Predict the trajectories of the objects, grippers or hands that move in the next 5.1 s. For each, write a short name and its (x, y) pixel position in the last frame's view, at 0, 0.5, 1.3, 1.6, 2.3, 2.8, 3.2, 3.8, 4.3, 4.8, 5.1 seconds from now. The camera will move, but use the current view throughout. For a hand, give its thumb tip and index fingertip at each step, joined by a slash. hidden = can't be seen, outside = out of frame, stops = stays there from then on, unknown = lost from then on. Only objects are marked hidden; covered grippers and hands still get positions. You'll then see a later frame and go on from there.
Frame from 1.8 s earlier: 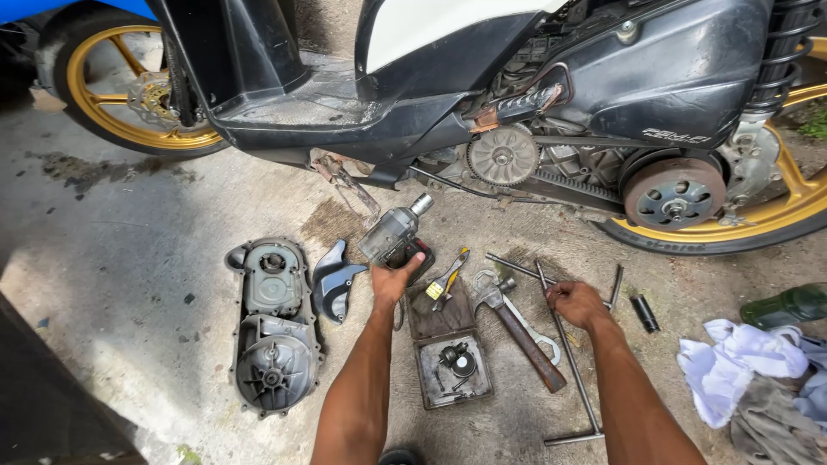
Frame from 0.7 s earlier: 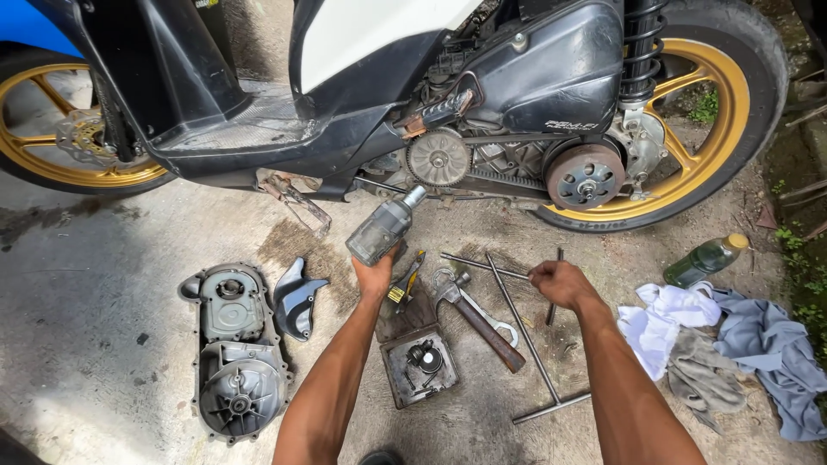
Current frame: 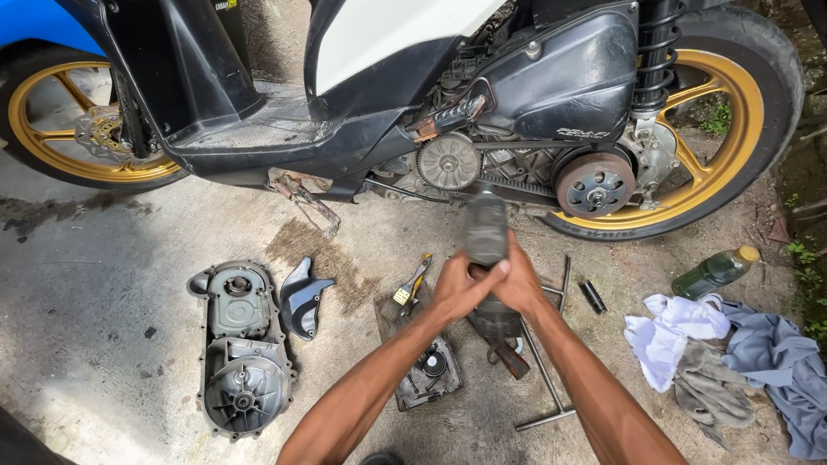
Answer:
cordless impact wrench: (486, 232) (477, 281) (622, 265) (640, 265) (611, 245) (610, 244) (597, 280) (547, 272) (527, 270) (563, 265) (576, 269)
left hand: (509, 267)/(498, 259) (454, 218)/(472, 225) (550, 215)/(556, 209) (591, 213)/(595, 205) (587, 205)/(587, 206) (581, 200)/(585, 211) (587, 211)/(589, 221) (539, 214)/(537, 226) (521, 216)/(515, 224) (525, 205)/(533, 215) (522, 236)/(505, 270)
right hand: (461, 277)/(491, 229) (482, 299)/(491, 262) (579, 267)/(593, 263) (593, 268)/(612, 263) (577, 252)/(581, 256) (576, 255)/(586, 242) (568, 295)/(578, 295) (543, 293)/(551, 297) (523, 296)/(532, 294) (532, 285)/(536, 303) (552, 299)/(562, 310)

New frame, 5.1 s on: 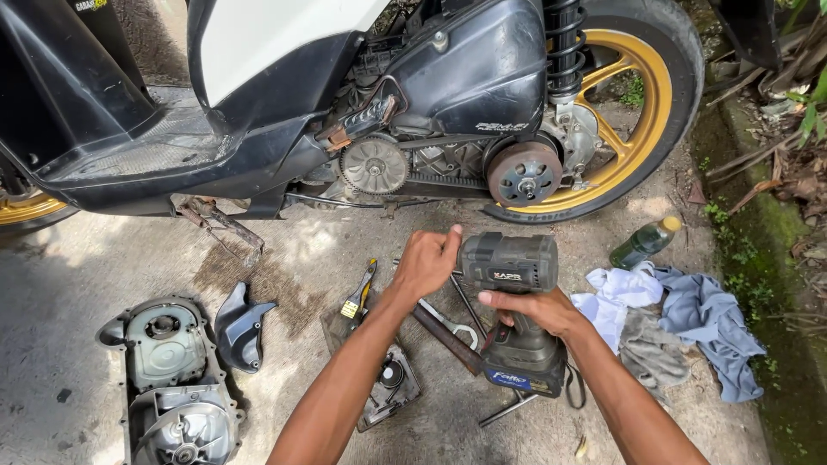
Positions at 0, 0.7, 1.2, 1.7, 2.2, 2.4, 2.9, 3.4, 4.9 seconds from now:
cordless impact wrench: (508, 264) (492, 282) (455, 244) (431, 249) (445, 254) (441, 248) (443, 247) (459, 264) (476, 271)
left hand: (455, 235)/(442, 271) (488, 292)/(489, 277) (482, 246)/(455, 242) (454, 244)/(414, 253) (477, 252)/(425, 261) (468, 243)/(423, 251) (471, 243)/(421, 256) (475, 289)/(471, 241) (499, 289)/(503, 257)
right hand: (484, 298)/(495, 309) (495, 320)/(481, 302) (471, 288)/(482, 284) (444, 289)/(456, 289) (467, 295)/(467, 295) (461, 295)/(473, 291) (469, 290)/(472, 281) (502, 282)/(498, 263) (515, 280)/(527, 278)

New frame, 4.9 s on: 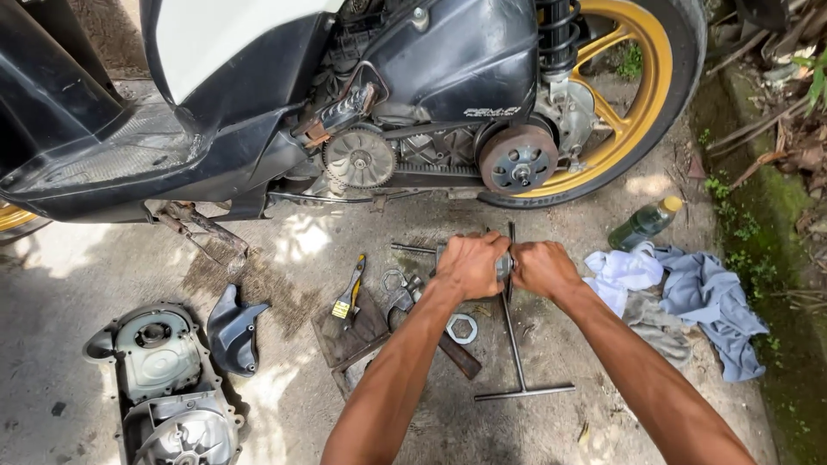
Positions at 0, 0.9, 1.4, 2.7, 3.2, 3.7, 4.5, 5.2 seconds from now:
cordless impact wrench: (474, 265) (476, 269) (494, 271) (482, 272) (488, 271) (494, 271) (497, 271) (471, 269)
left hand: (499, 284)/(502, 250) (509, 288)/(500, 247) (512, 291)/(523, 255) (515, 287)/(508, 250) (519, 288)/(515, 254) (523, 292)/(518, 257) (514, 289)/(527, 256) (493, 286)/(498, 250)
right hand: (515, 272)/(528, 269) (518, 281)/(521, 257) (541, 295)/(538, 290) (523, 280)/(538, 272) (530, 280)/(538, 265) (540, 279)/(544, 266) (539, 299)/(552, 300) (511, 284)/(518, 260)

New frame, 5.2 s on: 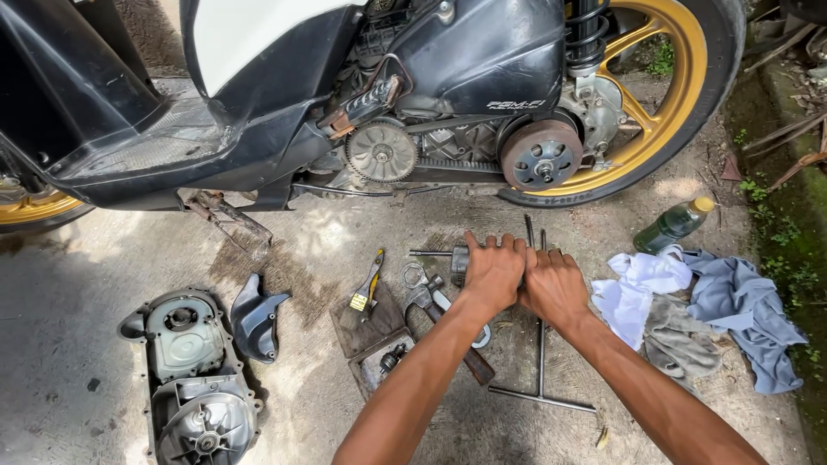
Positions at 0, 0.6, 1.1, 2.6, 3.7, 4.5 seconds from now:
cordless impact wrench: (486, 266) (488, 267) (491, 265) (500, 270) (506, 300) (514, 297)
left hand: (508, 283)/(513, 247) (508, 290)/(521, 256) (516, 291)/(525, 256) (525, 283)/(523, 249) (466, 281)/(498, 217) (472, 297)/(470, 283)
right hand: (526, 282)/(534, 258) (529, 300)/(537, 292) (538, 287)/(541, 275) (550, 281)/(556, 271) (473, 310)/(486, 301) (497, 326)/(492, 315)

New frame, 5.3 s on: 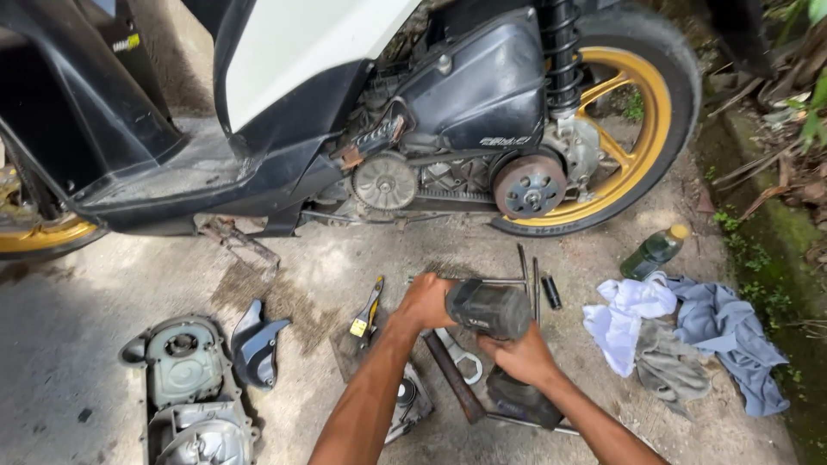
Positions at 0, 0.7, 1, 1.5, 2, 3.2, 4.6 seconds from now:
cordless impact wrench: (488, 309) (490, 312) (496, 309) (518, 316) (525, 364) (510, 295) (507, 282)
left hand: (460, 315)/(454, 300) (467, 310)/(464, 302) (475, 305)/(480, 288) (479, 294)/(476, 296) (490, 363)/(475, 355) (470, 326)/(464, 319) (475, 294)/(518, 255)
right hand: (484, 342)/(479, 326) (482, 349)/(484, 346) (485, 345)/(491, 354) (493, 350)/(486, 345) (519, 389)/(511, 375) (493, 318)/(505, 298) (611, 337)/(619, 339)

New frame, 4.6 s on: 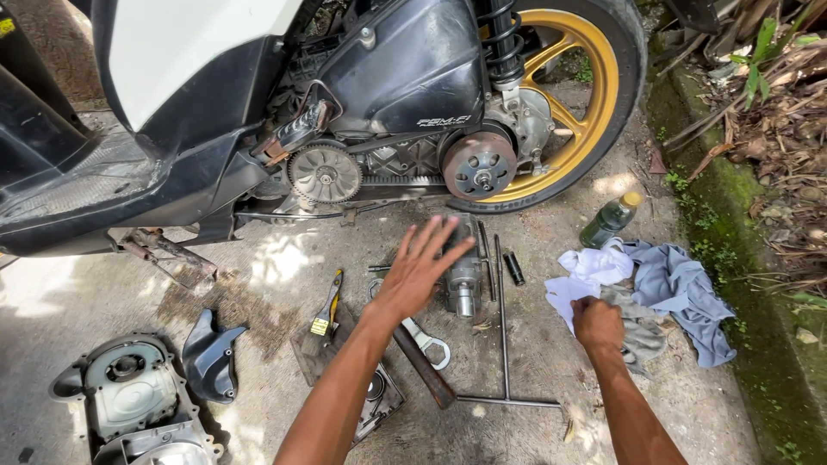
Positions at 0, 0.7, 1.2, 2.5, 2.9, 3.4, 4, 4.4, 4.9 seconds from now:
cordless impact wrench: (461, 265) (449, 267) (453, 266) (442, 268) (442, 268) (442, 268) (442, 268) (429, 275) (435, 274)
white rag: (584, 279) (588, 282) (582, 281) (601, 266) stops
blue-grey cloth: (681, 291) (681, 291) (681, 291) (601, 311) (615, 311) (606, 312) (612, 300) (604, 310) (607, 313)
left hand: (431, 279)/(469, 236) (457, 288)/(473, 248) (458, 293)/(467, 248) (529, 261)/(533, 266) (563, 344)/(608, 332) (527, 284)/(530, 257) (554, 321)/(564, 293) (450, 288)/(462, 248) (465, 294)/(472, 260)
right hand: (572, 307)/(580, 307) (574, 280)/(577, 278) (595, 295)/(592, 314) (552, 300)/(544, 287) (545, 306)/(556, 273) (568, 313)/(564, 288) (548, 291)/(541, 296) (478, 297)/(489, 258) (495, 291)/(498, 287)

